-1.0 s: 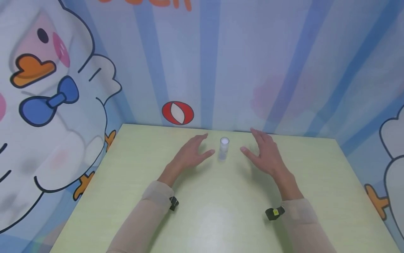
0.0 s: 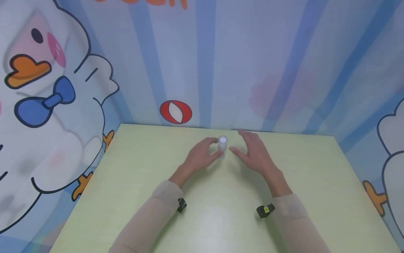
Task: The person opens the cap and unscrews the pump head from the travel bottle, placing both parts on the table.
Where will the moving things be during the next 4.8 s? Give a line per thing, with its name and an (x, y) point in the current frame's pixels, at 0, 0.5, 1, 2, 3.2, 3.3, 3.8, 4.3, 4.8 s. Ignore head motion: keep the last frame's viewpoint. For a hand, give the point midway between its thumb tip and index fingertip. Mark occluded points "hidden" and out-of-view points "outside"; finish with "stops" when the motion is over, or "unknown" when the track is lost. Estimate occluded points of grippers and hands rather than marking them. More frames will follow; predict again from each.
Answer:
right hand: (232, 138) (227, 136) (221, 137) (220, 140) (221, 138) (221, 137) (220, 137) (222, 135) (223, 135)

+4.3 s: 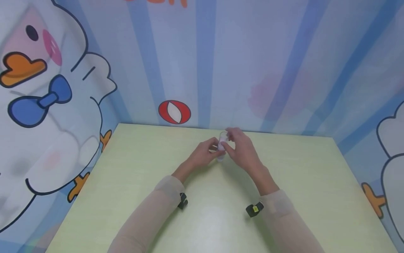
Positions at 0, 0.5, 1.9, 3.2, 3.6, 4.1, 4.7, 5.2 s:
clear plastic cap: (224, 137) (225, 136) (238, 138) (234, 147) (232, 150) (230, 153) stops
right hand: (221, 136) (223, 136) (235, 138) (231, 146) (229, 148) (228, 150) stops

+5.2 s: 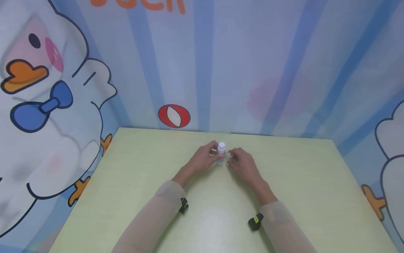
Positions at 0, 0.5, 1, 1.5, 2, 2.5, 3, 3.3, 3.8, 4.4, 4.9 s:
right hand: (226, 155) (226, 155) (226, 155) (226, 156) (225, 156) (226, 156) (225, 156) (227, 156) (224, 149) (219, 146) (218, 146)

